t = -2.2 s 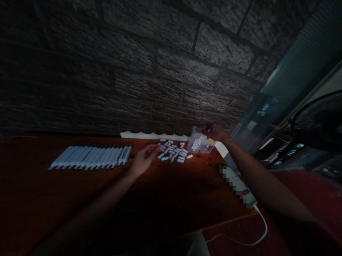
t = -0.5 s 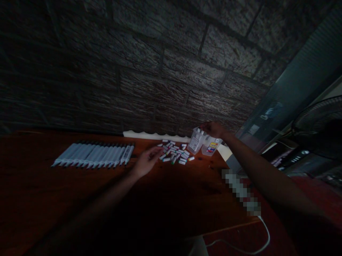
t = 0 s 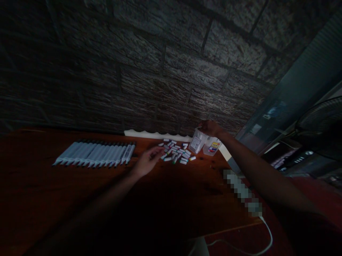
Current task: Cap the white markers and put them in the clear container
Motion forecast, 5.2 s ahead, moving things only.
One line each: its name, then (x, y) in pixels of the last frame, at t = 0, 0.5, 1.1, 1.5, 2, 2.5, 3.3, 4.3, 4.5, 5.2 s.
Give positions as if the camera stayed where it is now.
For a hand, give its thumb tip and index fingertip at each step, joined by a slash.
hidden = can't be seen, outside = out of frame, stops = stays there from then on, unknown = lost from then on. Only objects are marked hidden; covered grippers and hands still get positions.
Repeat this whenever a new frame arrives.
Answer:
white dual-tip marker: (131, 153) (131, 153) (131, 153) (131, 153) (131, 153) (131, 153) (156, 153) (158, 151) (155, 150) (152, 147)
left hand: (164, 152)/(166, 150) (164, 153)/(166, 151) (163, 152)/(165, 151) (163, 152)/(165, 151) (163, 153)/(166, 151) (154, 151)/(154, 151) (156, 146)/(153, 144) (154, 146)/(156, 144) (150, 142)/(153, 142) (147, 141)/(148, 140)
right hand: (200, 130)/(198, 128) (204, 131)/(201, 132) (194, 130)/(195, 136) (192, 139)/(194, 133) (199, 139)/(195, 132) (193, 148)/(191, 149) (183, 162)/(180, 159) (183, 164)/(179, 163) (184, 161)/(181, 157) (184, 162)/(181, 159)

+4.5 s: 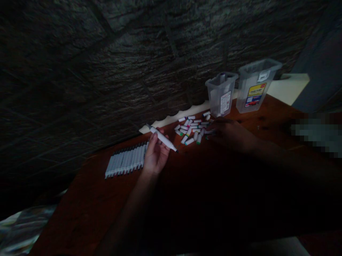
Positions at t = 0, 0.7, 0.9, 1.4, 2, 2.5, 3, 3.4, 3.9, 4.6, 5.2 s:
white dual-tip marker: (164, 139) (158, 139) (158, 142) (157, 142) (159, 147) (158, 159) (159, 160) (162, 163) (181, 150) (184, 151) (207, 134)
left hand: (156, 133)/(157, 131) (148, 134)/(151, 132) (148, 135)/(152, 135) (148, 136)/(151, 135) (151, 143)/(148, 138) (153, 156)/(156, 147) (157, 160)/(159, 150) (158, 162)/(163, 153) (182, 145)/(182, 140) (185, 144)/(187, 140) (147, 131)/(172, 129)
right hand: (209, 136)/(204, 132) (210, 137)/(205, 133) (210, 137)/(205, 134) (210, 137)/(204, 135) (211, 137)/(204, 135) (210, 137)/(203, 135) (211, 137)/(204, 135) (210, 138)/(204, 137) (211, 133)/(208, 133) (200, 142)/(194, 136) (211, 114)/(210, 121)

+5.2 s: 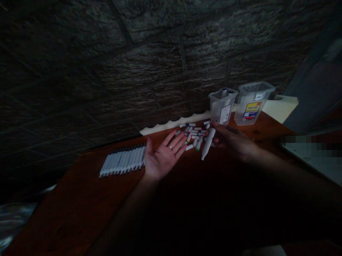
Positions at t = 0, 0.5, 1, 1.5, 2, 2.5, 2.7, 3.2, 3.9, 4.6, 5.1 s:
white dual-tip marker: (208, 142) (221, 131) (213, 132) (219, 132) (219, 135) (215, 141) (220, 133) (227, 128) (226, 130) (220, 136) (217, 140)
white marker cap: (189, 147) (189, 147) (188, 149) (190, 152) (190, 151) (192, 151) (193, 153) (193, 152) (188, 147) (188, 152) (189, 153)
left hand: (152, 134)/(175, 134) (190, 152)/(193, 143) (187, 154)/(189, 145) (194, 159)/(192, 153) (193, 157)/(192, 150) (193, 157)/(193, 150) (195, 158)/(195, 152) (196, 158)/(195, 152) (191, 152)/(189, 147) (194, 155)/(195, 151) (195, 158)/(196, 154)
right hand: (213, 123)/(211, 130) (227, 110)/(223, 122) (217, 119)/(216, 123) (211, 133)/(209, 132) (204, 143)/(202, 140) (202, 151)/(197, 146) (209, 136)/(206, 134) (211, 132)/(210, 131) (209, 135)/(208, 132) (206, 145)/(202, 142) (203, 150)/(200, 145)

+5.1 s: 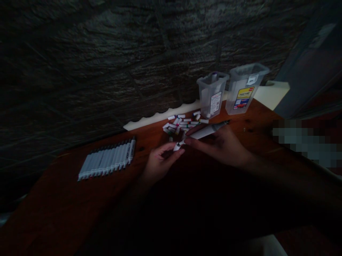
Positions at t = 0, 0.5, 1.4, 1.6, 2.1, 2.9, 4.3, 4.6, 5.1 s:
white dual-tip marker: (205, 132) (204, 136) (204, 125) (204, 126) (200, 134) (199, 137) (201, 135) (210, 119) (216, 105)
left hand: (183, 152)/(184, 148) (183, 151)/(183, 147) (182, 150)/(180, 145) (181, 149)/(180, 144) (180, 149)/(179, 143) (180, 149)/(179, 144) (182, 149)/(180, 146) (181, 149)/(180, 145) (178, 146)/(177, 141)
right hand: (190, 144)/(187, 139) (190, 147)/(185, 139) (192, 134)/(184, 130) (193, 134)/(183, 130) (190, 147)/(181, 140) (189, 148)/(179, 141) (191, 148)/(183, 141) (200, 127)/(194, 124) (203, 115)/(205, 119)

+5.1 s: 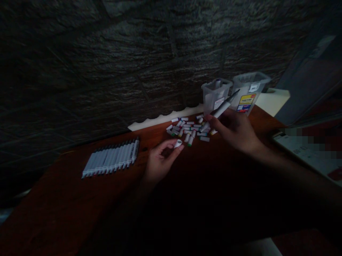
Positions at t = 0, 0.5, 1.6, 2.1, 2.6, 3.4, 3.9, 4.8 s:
white dual-tip marker: (220, 110) (214, 138) (208, 148) (210, 136) (223, 119) (205, 135) (194, 142) (196, 145)
white marker cap: (178, 144) (171, 141) hidden (186, 148) (181, 148) (179, 148) hidden hidden
left hand: (181, 148)/(181, 143) (175, 144)/(173, 148) (190, 158)/(194, 148) (186, 153)/(188, 146) (182, 152)/(184, 146) (183, 153)/(181, 146) (179, 149)/(179, 149) (179, 149)/(179, 150)
right hand: (208, 119)/(209, 123) (208, 139)/(213, 141) (197, 150)/(200, 153) (198, 135)/(199, 140) (204, 127)/(203, 126) (200, 138)/(194, 130) (190, 147)/(185, 135) (196, 144)/(189, 140)

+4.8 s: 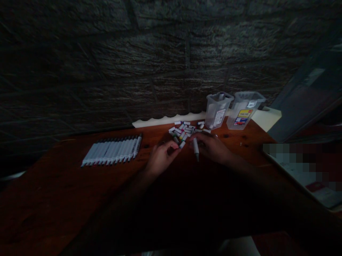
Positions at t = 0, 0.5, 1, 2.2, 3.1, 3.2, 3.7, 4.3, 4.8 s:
white dual-tip marker: (196, 147) (202, 144) (214, 139) (224, 130) (213, 142) (227, 128) (220, 133) (210, 146) (198, 148)
white marker cap: hidden (183, 147) (183, 149) (185, 149) (185, 150) (188, 152) (187, 152) (186, 155) hidden
left hand: (180, 149)/(180, 149) (187, 152)/(188, 146) (188, 153)/(187, 149) (190, 155)/(192, 151) (189, 156)/(191, 152) (191, 158)/(194, 154) (191, 157)/(194, 153) (193, 161)/(194, 157) (169, 141)/(172, 137)
right hand: (196, 147)/(190, 142) (193, 145)/(190, 134) (200, 146)/(197, 139) (207, 133)/(205, 126) (199, 149)/(194, 145) (209, 134)/(205, 130) (206, 135)/(201, 127) (194, 155)/(192, 141) (199, 144)/(193, 140)

